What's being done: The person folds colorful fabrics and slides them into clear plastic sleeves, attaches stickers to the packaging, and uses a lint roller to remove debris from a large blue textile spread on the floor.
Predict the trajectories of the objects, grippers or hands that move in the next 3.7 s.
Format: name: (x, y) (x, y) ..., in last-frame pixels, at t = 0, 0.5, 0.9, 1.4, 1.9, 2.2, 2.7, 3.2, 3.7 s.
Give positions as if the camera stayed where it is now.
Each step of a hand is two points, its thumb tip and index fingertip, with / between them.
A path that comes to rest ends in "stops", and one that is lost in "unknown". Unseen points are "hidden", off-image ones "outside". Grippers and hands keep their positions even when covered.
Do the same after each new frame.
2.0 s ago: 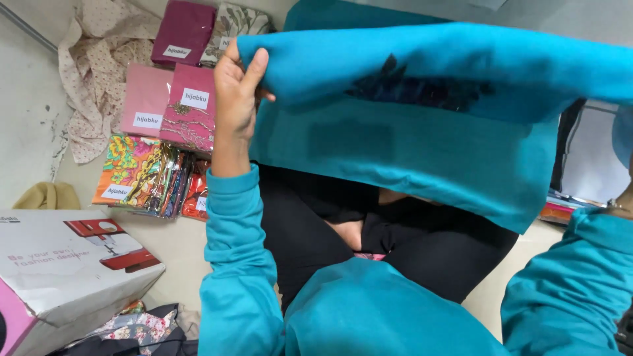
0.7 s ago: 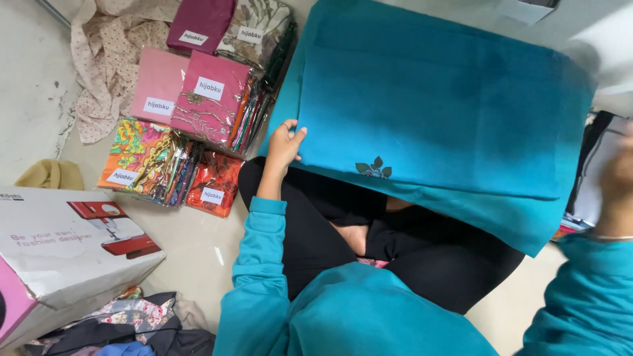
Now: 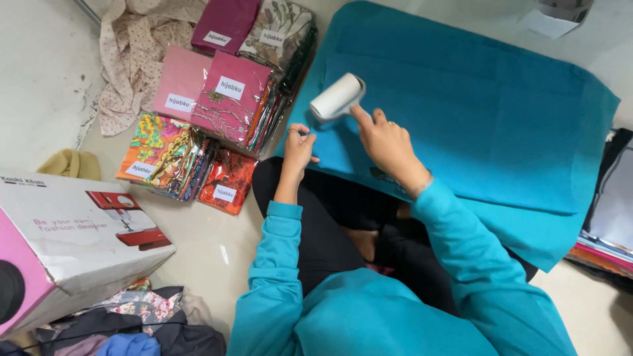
white lint roller: (339, 100) (395, 143) (376, 73) (405, 160) (420, 89) (422, 80) (452, 157) (513, 86) (514, 176)
right hand: (364, 127)/(354, 108) (413, 182)/(411, 155) (384, 101)/(386, 82) (414, 202)/(418, 175) (423, 122)/(430, 100) (425, 110)/(432, 91) (456, 200)/(463, 174) (510, 116)/(523, 100) (512, 215)/(530, 194)

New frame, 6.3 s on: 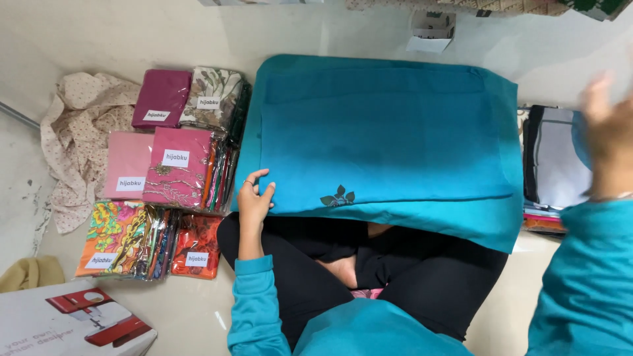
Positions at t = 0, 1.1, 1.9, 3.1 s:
blue fabric with purple floral print: (383, 150) (393, 181) (380, 163) (377, 169)
left hand: (272, 187)/(266, 172) (256, 226)/(257, 211) (266, 122)/(252, 111) (239, 158)/(244, 146)
right hand: (590, 88)/(595, 69) (551, 227)/(542, 233) (479, 108)/(495, 95) (528, 156)/(520, 151)

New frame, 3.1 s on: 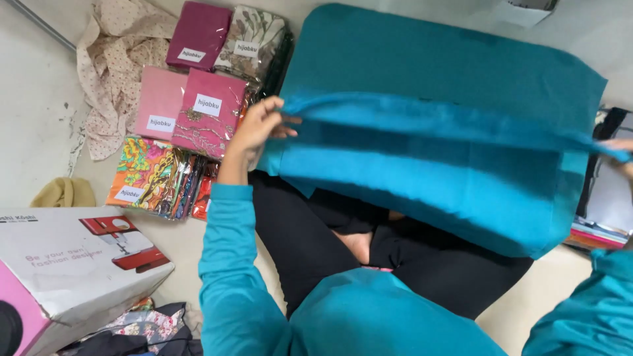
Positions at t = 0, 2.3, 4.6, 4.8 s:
blue fabric with purple floral print: (425, 153) (441, 137) (425, 149) (425, 149)
left hand: (283, 118)/(289, 106) (302, 31)/(295, 25) (354, 110)/(337, 86) (343, 110)/(328, 90)
right hand: (601, 168)/(592, 161) outside unknown

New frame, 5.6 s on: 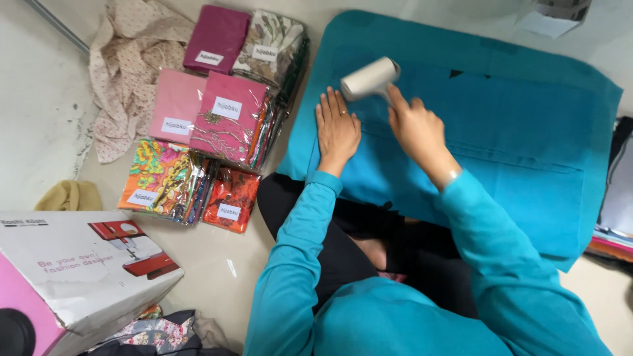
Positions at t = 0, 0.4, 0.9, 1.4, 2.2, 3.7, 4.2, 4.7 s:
white lint roller: (371, 81) (435, 83) (488, 127) (533, 109) (542, 110) hidden hidden hidden
left hand: (353, 114)/(337, 91) (366, 112)/(348, 86) (364, 111)/(347, 85) (363, 111)/(346, 85) (360, 109)/(345, 85) (363, 138)/(360, 118) (356, 167)/(354, 152) (316, 172)/(299, 157)
right hand: (392, 112)/(392, 88) (452, 114)/(458, 89) (503, 164)/(516, 139) (536, 148)/(556, 124) (540, 145)/(557, 129) unknown

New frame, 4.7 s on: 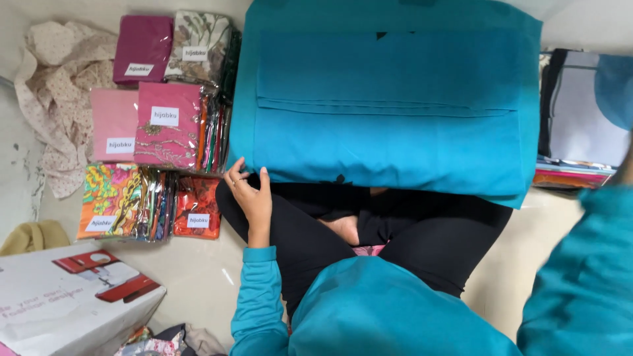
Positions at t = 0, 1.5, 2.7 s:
blue fabric with purple floral print: (386, 112) (391, 87) (397, 72)
left hand: (265, 168)/(243, 157) (259, 52)/(246, 52) (258, 43)/(253, 57)
right hand: (623, 105)/(631, 98) (529, 45)/(534, 42) (549, 45)/(557, 46)

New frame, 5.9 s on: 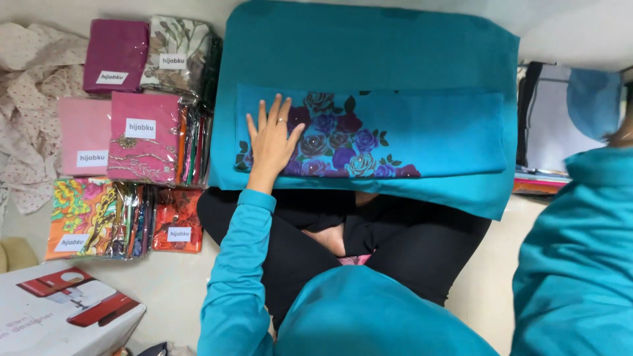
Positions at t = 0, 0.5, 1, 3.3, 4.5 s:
blue fabric with purple floral print: (371, 134) (371, 134) (371, 134) (371, 134) (378, 87)
left hand: (302, 127)/(289, 101) (302, 127)/(284, 104) (303, 113)/(293, 88) (291, 98)/(287, 86) (248, 120)/(247, 119)

